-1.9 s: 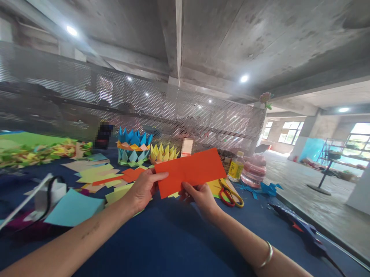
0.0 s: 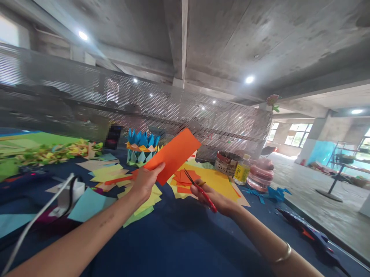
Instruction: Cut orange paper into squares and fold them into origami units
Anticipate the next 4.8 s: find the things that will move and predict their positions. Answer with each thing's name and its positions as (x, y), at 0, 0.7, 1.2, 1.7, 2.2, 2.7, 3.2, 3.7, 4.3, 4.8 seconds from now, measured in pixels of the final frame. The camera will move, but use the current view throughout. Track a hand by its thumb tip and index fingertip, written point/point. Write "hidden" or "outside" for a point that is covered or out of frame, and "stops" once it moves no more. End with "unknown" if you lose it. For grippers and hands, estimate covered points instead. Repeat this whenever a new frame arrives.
orange paper sheets: (173, 156) (182, 165) (183, 165) (182, 165) (183, 166) stops
left hand: (169, 162)/(165, 162) (179, 170)/(176, 168) (179, 171)/(176, 168) (178, 169)/(176, 170) (179, 170)/(177, 169) stops
right hand: (189, 187)/(194, 191) (193, 188)/(199, 196) (193, 188)/(199, 197) (193, 187)/(197, 197) (192, 189)/(196, 199) (194, 187)/(199, 199) (192, 187)/(197, 198) (192, 189)/(198, 200) (190, 190)/(194, 199) (188, 193)/(198, 202)

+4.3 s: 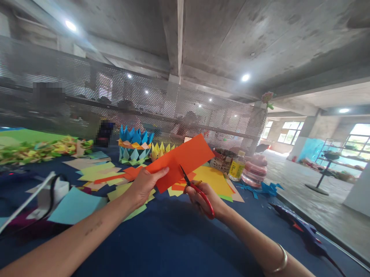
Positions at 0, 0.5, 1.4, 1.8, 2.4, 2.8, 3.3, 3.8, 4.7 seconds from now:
orange paper sheets: (179, 163) (180, 163) (184, 169) (183, 170) (182, 174) (182, 177) (176, 180) (176, 184) (176, 187)
left hand: (173, 167)/(172, 165) (174, 166)/(172, 165) (179, 173)/(177, 171) (179, 172)/(177, 171) (182, 177)/(179, 174) (183, 178)/(182, 175) (182, 178)/(181, 178) (186, 182)/(185, 178) (185, 184)/(185, 181)
right hand: (185, 186)/(189, 196) (182, 190)/(193, 198) (182, 190)/(195, 199) (181, 189)/(193, 198) (182, 190)/(195, 201) stops

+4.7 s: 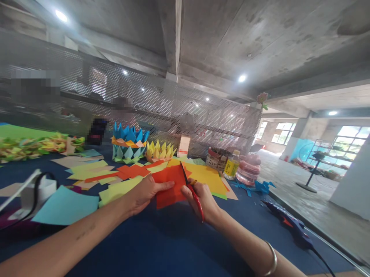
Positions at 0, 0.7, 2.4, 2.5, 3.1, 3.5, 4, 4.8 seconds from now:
orange paper sheets: (170, 185) (170, 187) (155, 168) (155, 168) (158, 168) (163, 173) (168, 175) (170, 176)
red and yellow handled scissors: (192, 191) (194, 191) hidden hidden (220, 198) stops
orange paper rectangle: (180, 206) (180, 206) (180, 206) (180, 206) (178, 183) (189, 168) (183, 173) hidden
left hand: (180, 182)/(180, 179) (181, 184)/(181, 180) (159, 173)/(149, 172) (160, 173)/(150, 171) (164, 171)/(157, 171) (169, 175)/(164, 171) (172, 178)/(167, 174) (173, 178)/(171, 174)
right hand: (179, 186)/(191, 197) (180, 184)/(191, 196) (184, 168)/(186, 166) (183, 172)/(185, 169) (191, 174)/(195, 178) (197, 167)/(197, 168) (189, 171)/(191, 172) (184, 175)/(185, 175)

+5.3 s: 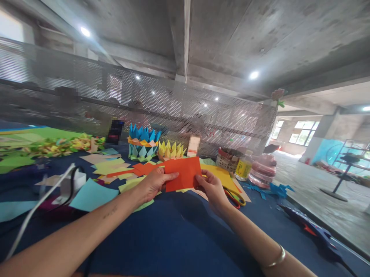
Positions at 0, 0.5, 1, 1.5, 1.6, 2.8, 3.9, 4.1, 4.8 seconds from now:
orange paper sheets: (182, 174) (182, 174) (183, 174) (183, 174) (183, 174) (184, 176) (181, 172) (181, 170) (174, 157)
red and yellow handled scissors: (233, 197) (233, 197) (233, 197) (233, 197) (233, 197) (233, 197) (230, 195) (229, 195) (211, 186)
left hand: (181, 175)/(182, 172) (184, 174)/(181, 172) (183, 174)/(182, 173) (185, 175)/(182, 174) (185, 175)/(182, 174) (186, 182)/(181, 181) (183, 174)/(178, 174) (182, 174)/(178, 173) (176, 161)/(172, 159)
right hand: (195, 174)/(196, 173) (194, 174)/(195, 173) (187, 183)/(189, 183) (188, 182)/(190, 185) (188, 182)/(190, 184) (190, 184)/(191, 184) (223, 187)/(224, 185) (220, 188)/(222, 183) (199, 178)/(204, 186)

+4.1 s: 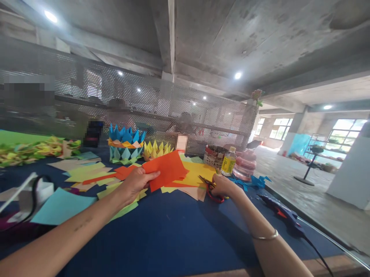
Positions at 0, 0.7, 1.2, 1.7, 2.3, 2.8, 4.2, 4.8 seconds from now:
orange paper sheets: (166, 170) (158, 157) (163, 162) (163, 163) (164, 164) (164, 164) (167, 173) (167, 174)
red and yellow handled scissors: (213, 190) (191, 183) (187, 185) stops
left hand: (167, 174)/(163, 173) (160, 161)/(156, 160) (164, 167)/(161, 165) (165, 168)/(162, 165) (166, 168)/(163, 166) (166, 169)/(163, 167) (171, 175)/(169, 175) (172, 175)/(171, 175)
right hand: (207, 184)/(208, 179) (182, 176)/(189, 183) (178, 180)/(184, 186) (177, 180)/(184, 187) (176, 182)/(185, 191) (173, 186)/(186, 192) (176, 182)/(187, 191) (175, 181)/(186, 190)

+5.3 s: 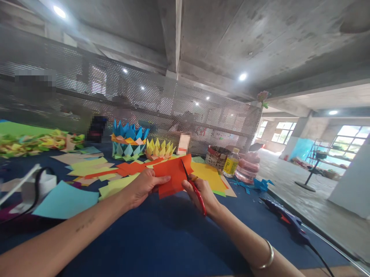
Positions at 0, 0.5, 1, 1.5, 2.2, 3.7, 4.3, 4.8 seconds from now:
orange paper sheets: (172, 176) (172, 177) (172, 178) (173, 180) (173, 182) (163, 169) (178, 194) (177, 190)
red and yellow handled scissors: (194, 187) (193, 188) (194, 187) (194, 187) (194, 186) (216, 181) stops
narrow orange paper strip: hidden hidden hidden hidden hidden (183, 187) (163, 167) (137, 165)
left hand: (177, 179)/(176, 178) (178, 180)/(176, 178) (179, 180)/(177, 178) (180, 180)/(178, 180) (180, 186)/(179, 182) (169, 171)/(166, 171) (181, 187)/(182, 187) (181, 184)/(182, 187)

